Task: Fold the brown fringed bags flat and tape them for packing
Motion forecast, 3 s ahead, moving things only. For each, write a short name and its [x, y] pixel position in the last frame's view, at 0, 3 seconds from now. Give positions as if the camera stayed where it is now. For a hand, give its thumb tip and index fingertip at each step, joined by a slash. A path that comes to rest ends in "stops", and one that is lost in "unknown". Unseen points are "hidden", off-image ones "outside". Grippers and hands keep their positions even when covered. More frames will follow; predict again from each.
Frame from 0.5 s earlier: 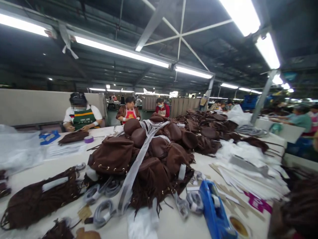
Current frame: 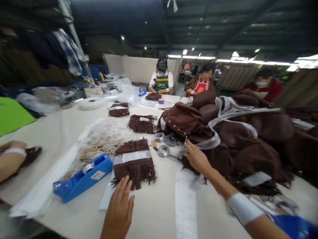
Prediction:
left hand: [132, 196]/[132, 182] [176, 189]/[179, 181]
right hand: [185, 154]/[180, 146] [225, 133]/[228, 128]

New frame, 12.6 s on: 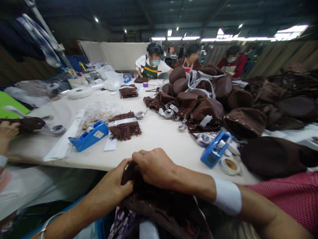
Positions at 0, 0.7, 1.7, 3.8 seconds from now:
brown fringed bag: [159, 206] [158, 198] [153, 200] [156, 172]
left hand: [134, 181]/[140, 161] [137, 190]/[143, 170] [126, 196]/[132, 178] [143, 169]/[139, 179]
right hand: [142, 167]/[138, 164] [152, 177]/[146, 166] [159, 172]/[160, 168] [169, 171]/[161, 163]

